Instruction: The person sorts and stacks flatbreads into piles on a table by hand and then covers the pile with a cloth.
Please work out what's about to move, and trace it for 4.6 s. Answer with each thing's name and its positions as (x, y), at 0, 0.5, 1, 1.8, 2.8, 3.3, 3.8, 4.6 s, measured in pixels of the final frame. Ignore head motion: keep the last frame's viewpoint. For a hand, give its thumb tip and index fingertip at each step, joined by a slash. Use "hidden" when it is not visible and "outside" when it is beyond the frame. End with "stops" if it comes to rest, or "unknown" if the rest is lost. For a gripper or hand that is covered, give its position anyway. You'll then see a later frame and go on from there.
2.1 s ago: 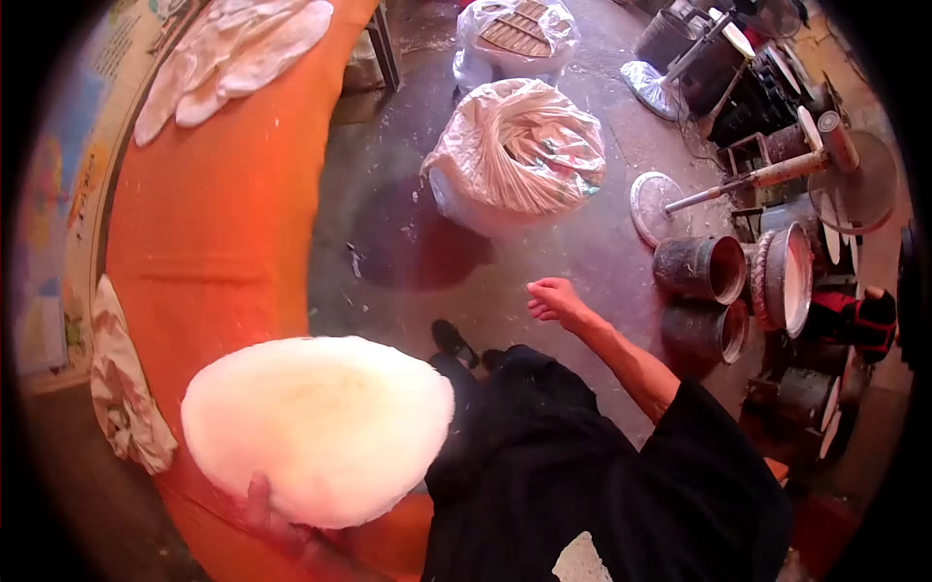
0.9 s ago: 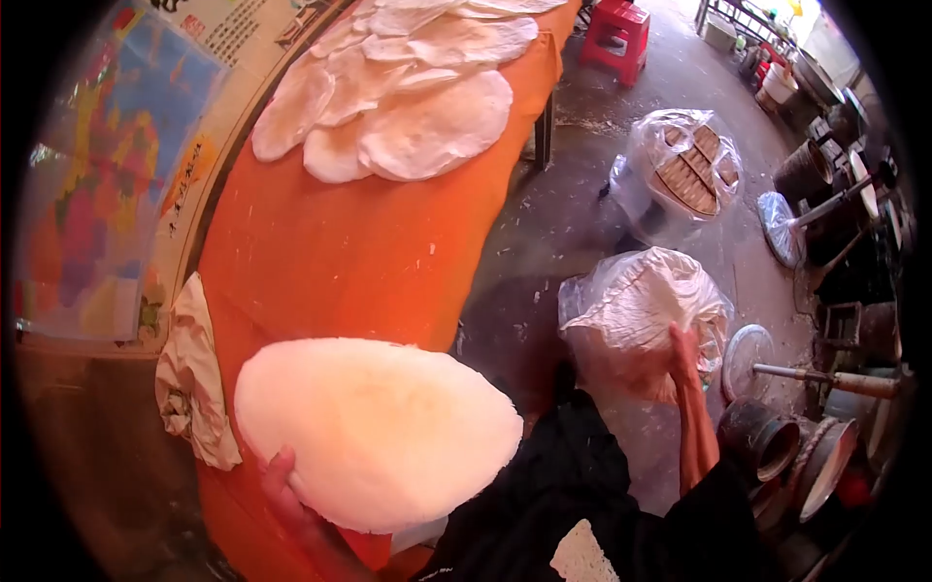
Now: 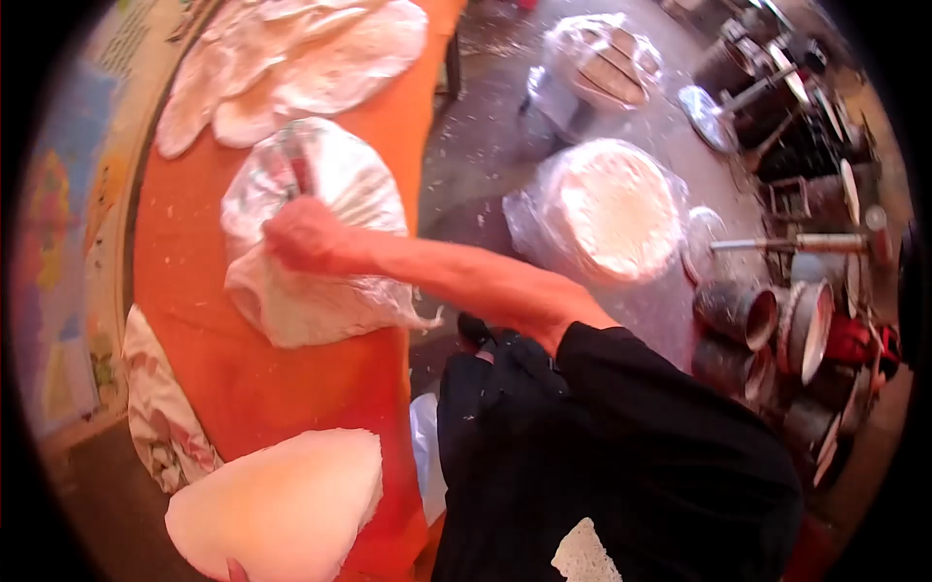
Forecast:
large round flatbread stack: (277, 512) (428, 310) (671, 212) (623, 210) stops
white patterned cloth cover: (316, 233) (380, 197) (380, 197) (380, 197) (380, 197) (380, 197) (380, 197) (330, 220)
clear plastic bag: (536, 226) (536, 226) (536, 226) (536, 226) (579, 329) (559, 300) (532, 220) (532, 220)
left hand: (234, 570)/(226, 545) (395, 360)/(356, 305) (678, 161)/(656, 137) (570, 207)/(565, 201) (555, 226)/(554, 226) (552, 200)/(548, 198) (522, 241)/(506, 238) (361, 313)/(368, 305)
right hand: (285, 250)/(288, 241) (523, 239)/(493, 271) (730, 231)/(707, 219) (663, 252)/(667, 251) (675, 271)/(672, 274) (684, 264)/(683, 267) (652, 306)/(657, 307) (645, 309)/(643, 309)

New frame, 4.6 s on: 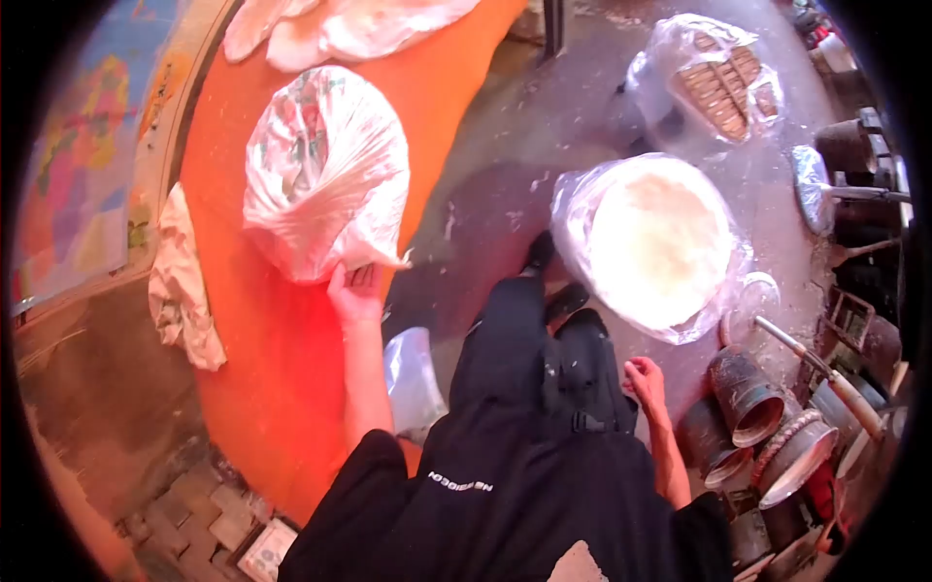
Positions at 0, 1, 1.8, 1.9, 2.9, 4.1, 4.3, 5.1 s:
white patterned cloth cover: (326, 175) (496, 197) (665, 246) (667, 248) (643, 180) hidden hidden hidden
round flatbread: (393, 22) (393, 22) (393, 22) (393, 22) (393, 22) (423, 21) (418, 15) outside
left hand: (337, 263)/(349, 255) (414, 312)/(434, 283) (592, 263)/(590, 255) (580, 256)/(574, 246) (378, 124)/(372, 120) (362, 57)/(370, 60) (367, 32)/(370, 41) outside
right hand: (628, 364)/(630, 360) (675, 276)/(640, 269) (681, 317)/(678, 317) (684, 322)/(682, 322) (568, 196)/(576, 193) outside outside unknown

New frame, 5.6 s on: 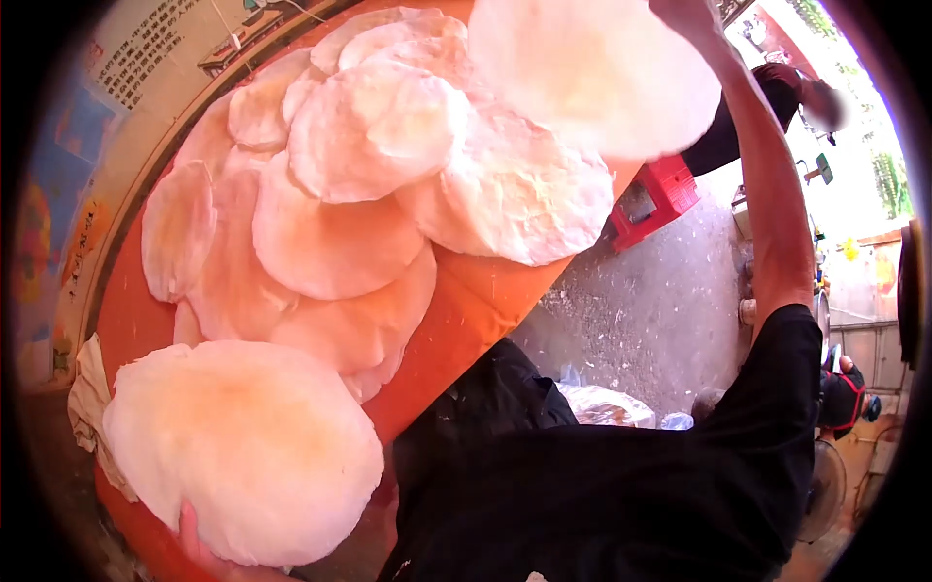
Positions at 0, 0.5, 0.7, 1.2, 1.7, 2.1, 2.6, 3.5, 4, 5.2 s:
round flatbread: (245, 451) (324, 287) (388, 138) (522, 71) (522, 71) (522, 71) (522, 71) (522, 71) (522, 71) hidden
round flatbread: (379, 131) (379, 131) (379, 131) (379, 131) (374, 130) (378, 128) (382, 191) (479, 1) (550, 84) (550, 84)
wrinkled round flatbread: (527, 189) (527, 189) (527, 189) (527, 189) (527, 189) (527, 189) (532, 172) (578, 110) (600, 140) (600, 140)
round flatbread: (425, 211) (425, 211) (425, 211) (425, 211) (425, 211) (425, 211) (425, 211) (425, 211) (489, 174) (539, 46)
left hand: (207, 504)/(188, 476) (169, 321)/(166, 288) (288, 32)/(291, 42) (442, 144)/(417, 134) (342, 183)/(342, 184) (355, 143)/(338, 141) (320, 243)/(310, 241) outside (407, 151)/(381, 146) (432, 31)/(423, 33)
right hand: outside/(658, 5) (578, 154)/(581, 140) (597, 165)/(602, 151) (601, 169)/(603, 151) (600, 168)/(600, 152) (598, 163)/(602, 145) (581, 140)/(579, 143) (619, 129)/(639, 122) stops

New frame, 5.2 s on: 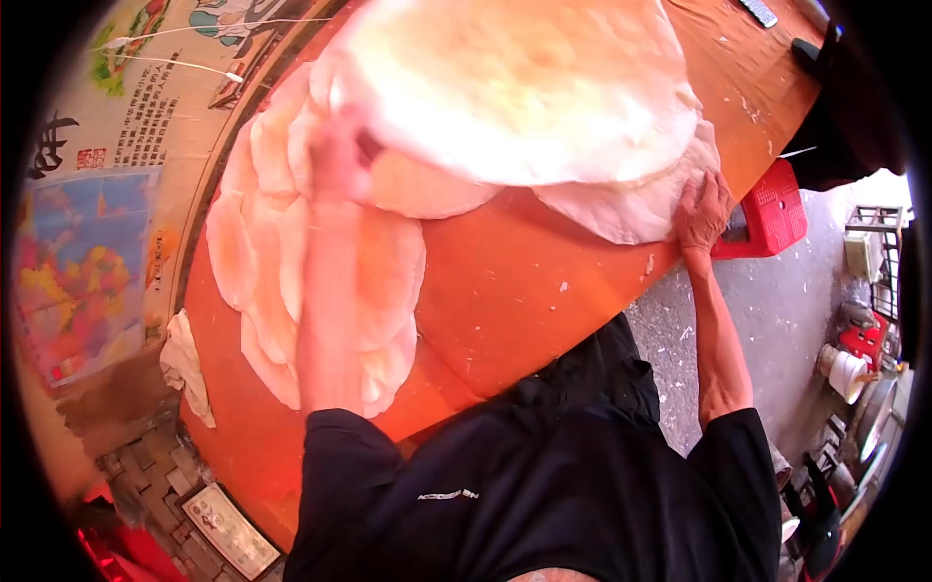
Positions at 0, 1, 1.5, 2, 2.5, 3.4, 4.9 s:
round flatbread: (517, 87) (527, 150) (527, 150) (527, 150) (527, 150) hidden hidden
round flatbread: (430, 192) (314, 19) (572, 38) (572, 38) (572, 38) (572, 38) hidden
round flatbread: (407, 53) (407, 53) (392, 72) (389, 76) outside (521, 93) (521, 93)
round flatbread: hidden (365, 3) (365, 3) (365, 3) (365, 3) (389, 52) (640, 78)
left hand: (351, 108)/(353, 101) (267, 11)/outside (381, 94)/(372, 101) (356, 104)/(351, 102) outside (343, 99)/(338, 109) (463, 100)/(452, 88)

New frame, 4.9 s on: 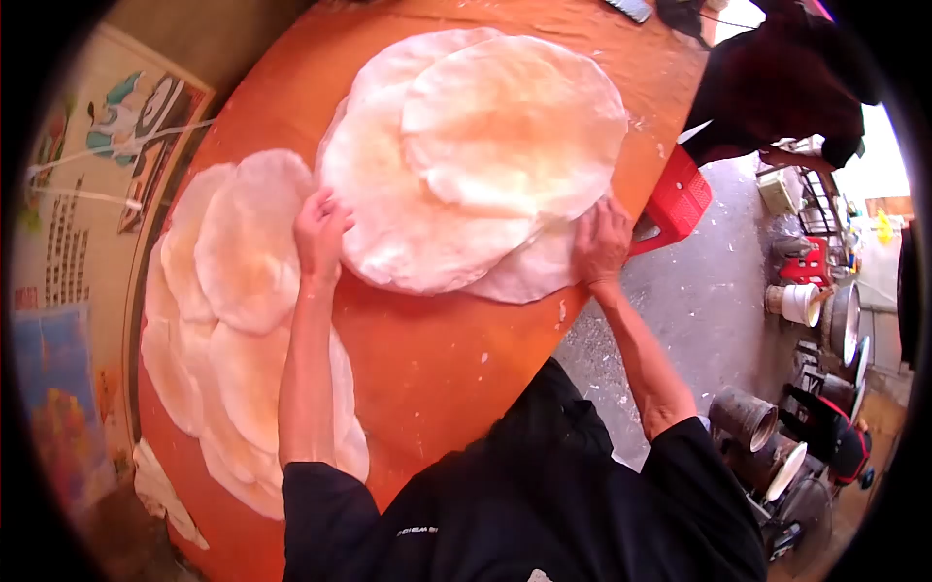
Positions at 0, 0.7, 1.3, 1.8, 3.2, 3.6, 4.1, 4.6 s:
round flatbread: (259, 240) (261, 236) (201, 193) (420, 186) (423, 233) stops
round flatbread: (265, 386) (265, 386) (265, 386) (265, 386) (262, 396) (208, 131) (450, 123) (450, 123)
left hand: (342, 205)/(331, 191) (217, 301)/(225, 296) (127, 177)/(135, 161) (345, 251)/(339, 236) (216, 417)/(201, 396) (90, 215)/(109, 179) (339, 376)/(324, 365) (363, 455)/(330, 438)
right hand: (587, 219)/(601, 202) (588, 220)/(604, 202) (591, 218)/(606, 202) (585, 217)/(600, 201) (586, 219)/(599, 203) (589, 220)/(605, 204) (591, 221)/(600, 214) (589, 232)/(593, 223)

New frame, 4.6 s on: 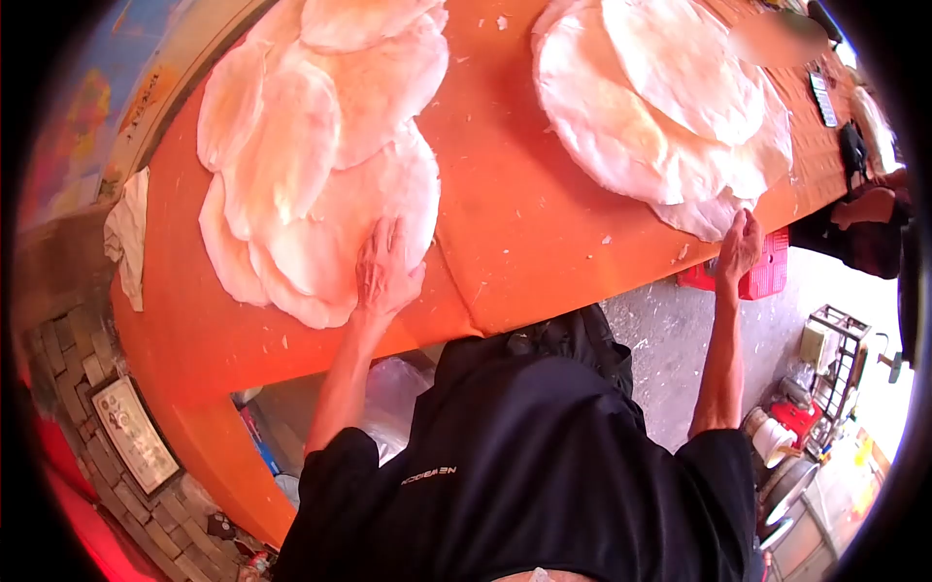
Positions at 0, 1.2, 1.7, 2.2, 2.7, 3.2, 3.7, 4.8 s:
round flatbread: (376, 204) (378, 243) (613, 131) (729, 114) (724, 116) hidden hidden hidden
round flatbread: hidden hidden (371, 223) (371, 223) (419, 203) (669, 60) (695, 75) hidden
round flatbread: (390, 95) (390, 95) (390, 95) (390, 95) (390, 95) (390, 95) (352, 80) (652, 99)
left hand: (419, 260)/(401, 218) (314, 252)/(293, 238) (312, 200)/(302, 173) (273, 193)/(269, 187) (485, 307)/(474, 277) (414, 200)/(399, 179) (370, 120)/(363, 113) (414, 254)/(391, 223)
right hand: (737, 211)/(739, 209) (450, 219)/(450, 224) (721, 114)/(714, 124) (698, 170)/(698, 169) (492, 198)/(491, 198) (774, 100)/(767, 94) (640, 231)/(646, 215) (755, 127)/(752, 125)

